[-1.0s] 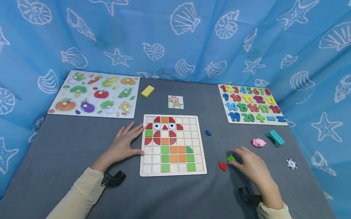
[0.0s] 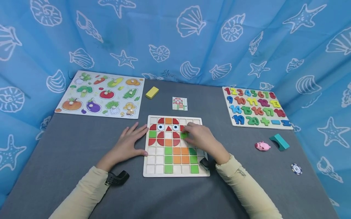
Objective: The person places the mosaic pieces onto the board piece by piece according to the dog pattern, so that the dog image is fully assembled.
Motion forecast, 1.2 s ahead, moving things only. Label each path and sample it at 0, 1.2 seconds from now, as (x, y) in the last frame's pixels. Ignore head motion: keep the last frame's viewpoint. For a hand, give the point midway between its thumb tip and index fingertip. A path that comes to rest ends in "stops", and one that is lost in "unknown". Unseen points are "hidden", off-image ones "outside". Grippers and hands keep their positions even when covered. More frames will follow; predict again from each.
right hand: (186, 137) (223, 163)

